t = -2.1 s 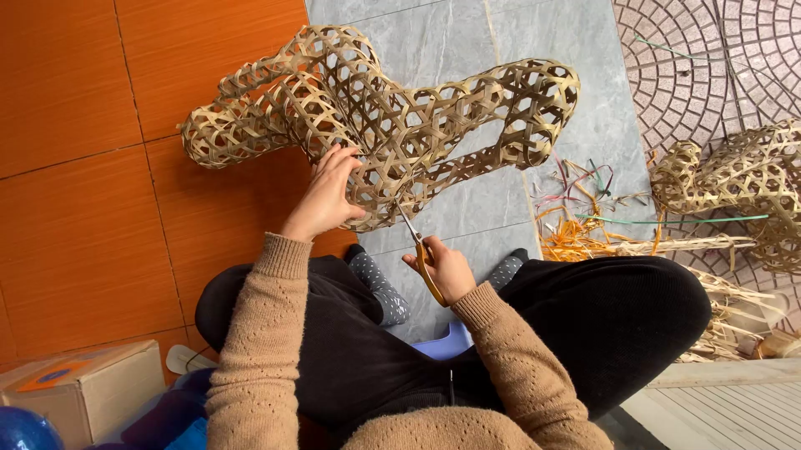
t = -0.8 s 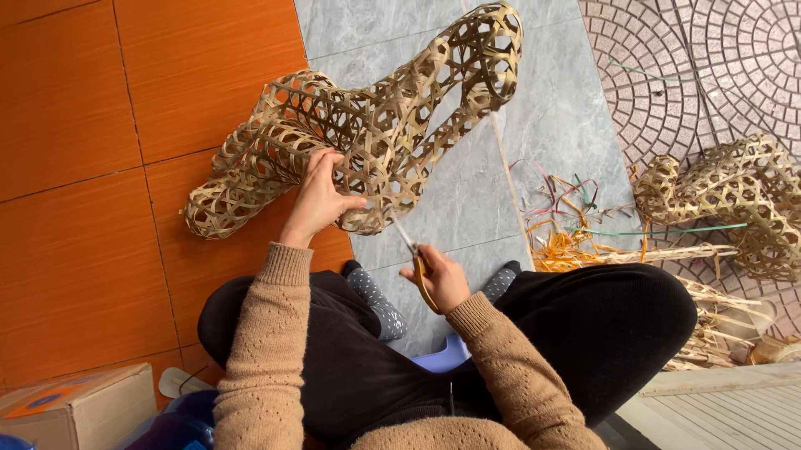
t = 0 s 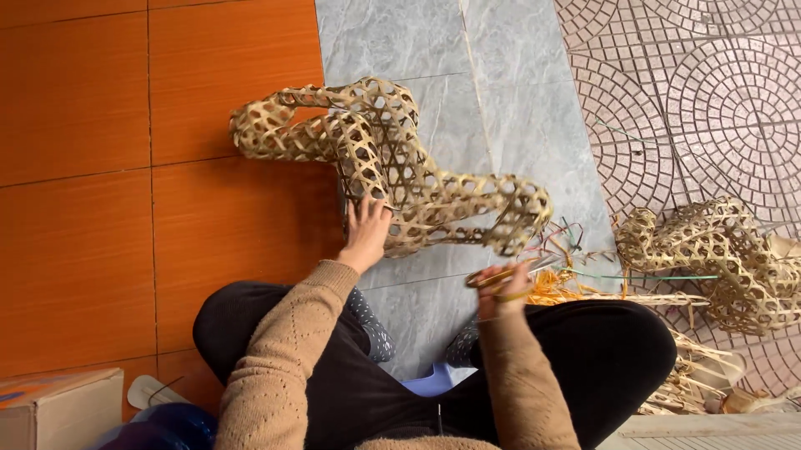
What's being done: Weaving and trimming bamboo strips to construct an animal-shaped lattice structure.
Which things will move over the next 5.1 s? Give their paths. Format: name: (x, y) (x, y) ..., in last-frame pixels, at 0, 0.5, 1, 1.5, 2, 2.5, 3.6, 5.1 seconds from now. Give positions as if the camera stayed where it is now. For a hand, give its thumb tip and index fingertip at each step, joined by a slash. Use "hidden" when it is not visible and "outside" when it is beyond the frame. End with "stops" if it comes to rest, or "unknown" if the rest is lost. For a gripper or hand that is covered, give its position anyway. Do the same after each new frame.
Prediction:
yellow-handled scissors: (511, 275) (415, 305) stops
woven bamboo animal frame: (357, 156) (350, 172) (360, 179) (315, 131) outside outside (468, 27) (461, 132)
second woven bamboo animal frame: (407, 169) (399, 189) (403, 195) (477, 128) (572, 165) (589, 164) stops
left hand: (374, 243)/(387, 223) (357, 244)/(366, 233) (409, 248)/(389, 232) (362, 202)/(340, 205) (329, 163)/(305, 129) (432, 156)/(404, 91) (402, 132)/(373, 82) (427, 184)/(419, 112)
right hand: (526, 264)/(507, 266) (405, 311)/(408, 309) (453, 258)/(469, 221) (474, 219)/(499, 203) (559, 166)/(591, 151) (519, 144)/(525, 122) (506, 159)/(508, 145) (451, 245)/(474, 188)

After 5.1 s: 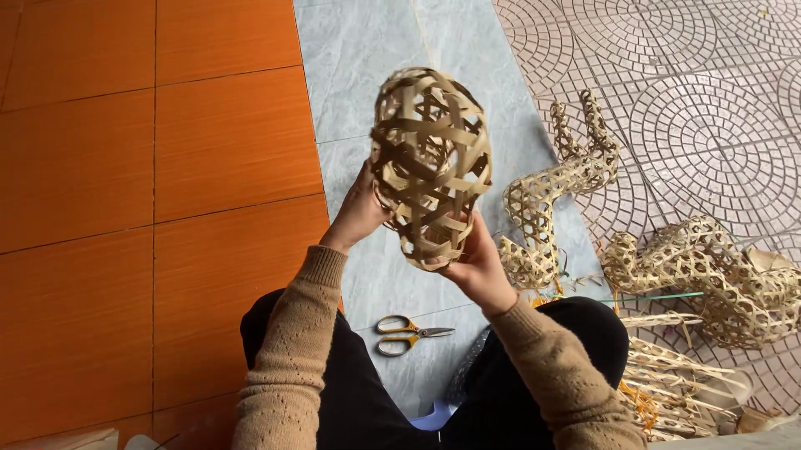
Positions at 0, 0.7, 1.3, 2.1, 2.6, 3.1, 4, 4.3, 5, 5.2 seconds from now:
yellow-handled scissors: (411, 334) (411, 334) (411, 334) (411, 334) (413, 329) (416, 330) (395, 266) (472, 234) (502, 249) (505, 257)
woven bamboo animal frame: (428, 162) (427, 169) (424, 171) (392, 155) (351, 133) (299, 145) (280, 167) (327, 162) (364, 170) (364, 168)
left hand: (405, 211)/(392, 149) (394, 206)/(384, 150) (390, 203)/(375, 147) (380, 193)/(360, 140) (353, 190)/(319, 140) (337, 183)/(304, 144) (331, 199)/(313, 147) (353, 206)/(354, 164) (382, 216)/(377, 181) (387, 213)/(376, 177)
right hand: (427, 261)/(443, 209) (418, 254)/(438, 227) (420, 251)/(432, 232) (437, 237)/(448, 216) (404, 342)/(392, 333) (426, 333)/(425, 325) (385, 276)/(383, 269) (495, 240)/(443, 226) (516, 242)/(484, 241) (516, 245)/(489, 249)

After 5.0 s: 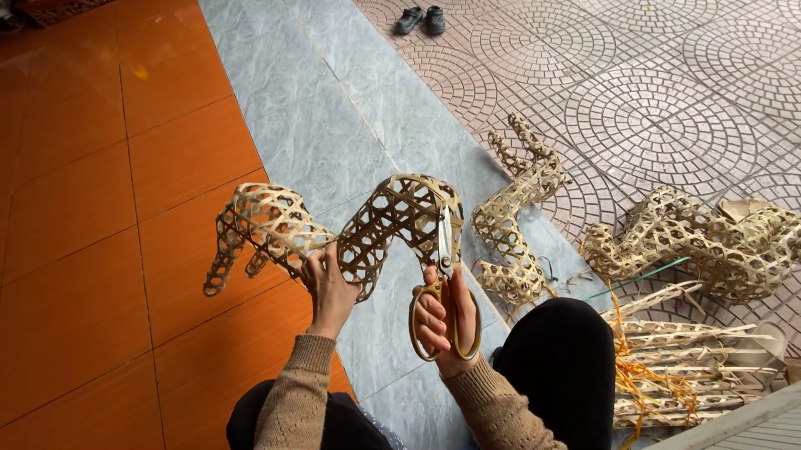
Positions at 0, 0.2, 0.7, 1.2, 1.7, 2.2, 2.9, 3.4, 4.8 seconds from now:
yellow-handled scissors: (444, 278) (449, 284) (397, 294) (402, 297) (421, 296) (421, 295) (451, 323) (448, 351) (448, 351)
woven bamboo animal frame: (323, 244) (321, 242) (292, 219) (280, 227) (289, 230) (287, 236) (337, 211) (387, 242) (325, 248)
left hand: (353, 280)/(336, 251) (354, 276)/(332, 248) (324, 264)/(283, 239) (336, 253)/(299, 253) (349, 256)/(321, 253) (346, 255)/(320, 250) (348, 261)/(314, 233) (354, 279)/(338, 237) (345, 313)/(307, 291)
right hand: (458, 268)/(430, 276) (459, 270)/(436, 282) (418, 282)/(378, 286) (421, 284)/(383, 282) (418, 287)/(408, 285) (410, 284)/(406, 282) (436, 326)/(442, 328) (430, 289)/(413, 298) (324, 295)/(318, 264)

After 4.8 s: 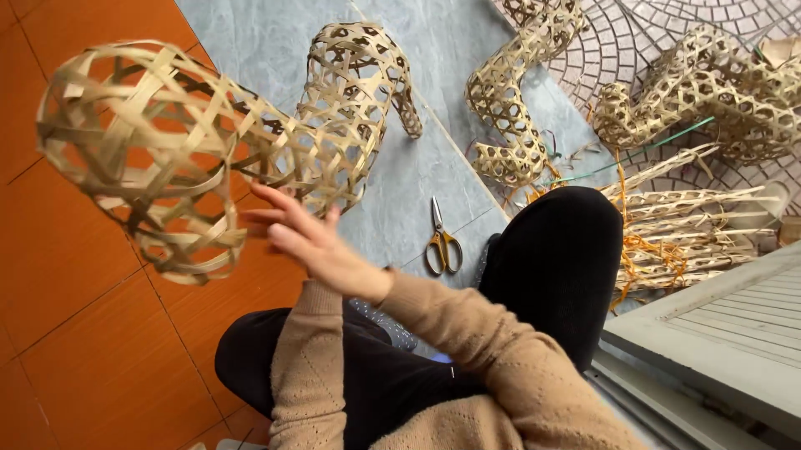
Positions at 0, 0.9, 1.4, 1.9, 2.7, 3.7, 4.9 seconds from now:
yellow-handled scissors: (441, 240) (441, 240) (441, 240) (441, 240) (435, 235) (435, 133) (434, 148)
woven bamboo animal frame: (288, 150) (322, 199) (294, 178) (275, 204) (186, 200) (216, 203) (214, 205)
left hand: (326, 221)/(277, 202) (334, 235)/(317, 222) (302, 217)/(277, 201) (260, 274)/(219, 246) (172, 272)/(186, 255) (174, 256)/(203, 266) (170, 243)/(199, 253)
right hand: (283, 221)/(271, 181) (421, 155)/(431, 123) (436, 135)/(450, 114) (441, 109)/(435, 97) (432, 249)/(435, 221) (430, 146)/(436, 120) (430, 164)/(436, 139)

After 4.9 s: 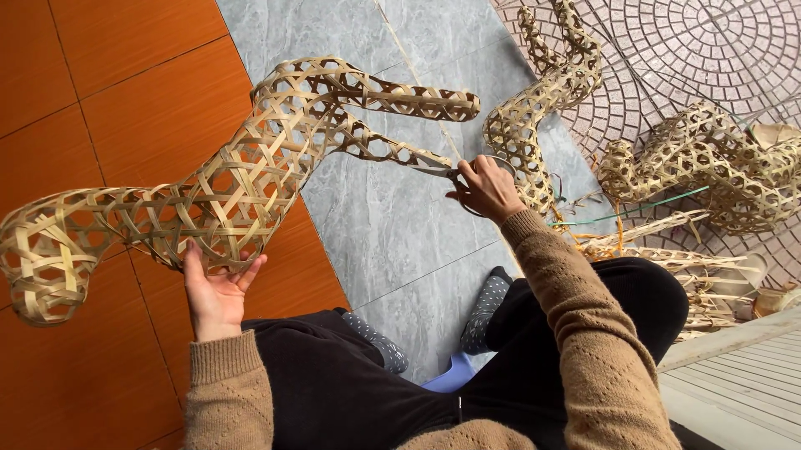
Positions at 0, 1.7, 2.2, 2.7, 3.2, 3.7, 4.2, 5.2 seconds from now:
yellow-handled scissors: (461, 177) (440, 269) stops
woven bamboo animal frame: (238, 200) (285, 126) (269, 127) (250, 128) (229, 129) (200, 146) (169, 159) (244, 129)
narrow woven bamboo tube: hidden hidden (623, 274) (746, 218) (454, 191) (426, 177) (435, 130) (396, 187)
left hand: (188, 233)/(212, 247) (219, 191)/(221, 180) unknown
right hand: (453, 191)/(463, 168) (599, 279)/(595, 283) (576, 283)/(585, 282) (711, 191)/(734, 180) (417, 189)/(398, 157) (469, 210)/(475, 202) (442, 182)/(456, 171) (406, 130)/(400, 98)

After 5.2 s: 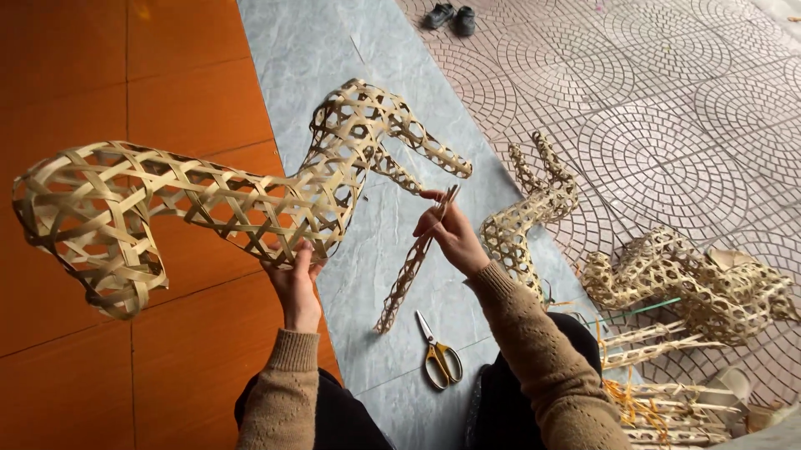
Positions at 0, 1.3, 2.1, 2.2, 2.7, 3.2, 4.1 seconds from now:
woven bamboo animal frame: (300, 206) (325, 202) (345, 217) (350, 217) (347, 217) (335, 214) (345, 209)
narrow woven bamboo tube: (413, 262) (365, 257) (390, 249) (392, 253) (390, 246) (387, 255) (392, 259)
left hand: (309, 239)/(281, 245) (279, 275)/(297, 254) (365, 266)/(317, 255) (364, 270)/(330, 263) (363, 265)/(325, 256) (348, 258)/(316, 249) (358, 262)/(328, 244)
right hand: (425, 218)/(422, 195) (374, 258)/(374, 263) (389, 262)/(397, 242) (393, 266)/(404, 256) (390, 255)/(398, 251) (399, 276)/(399, 257) (391, 267)/(390, 263)

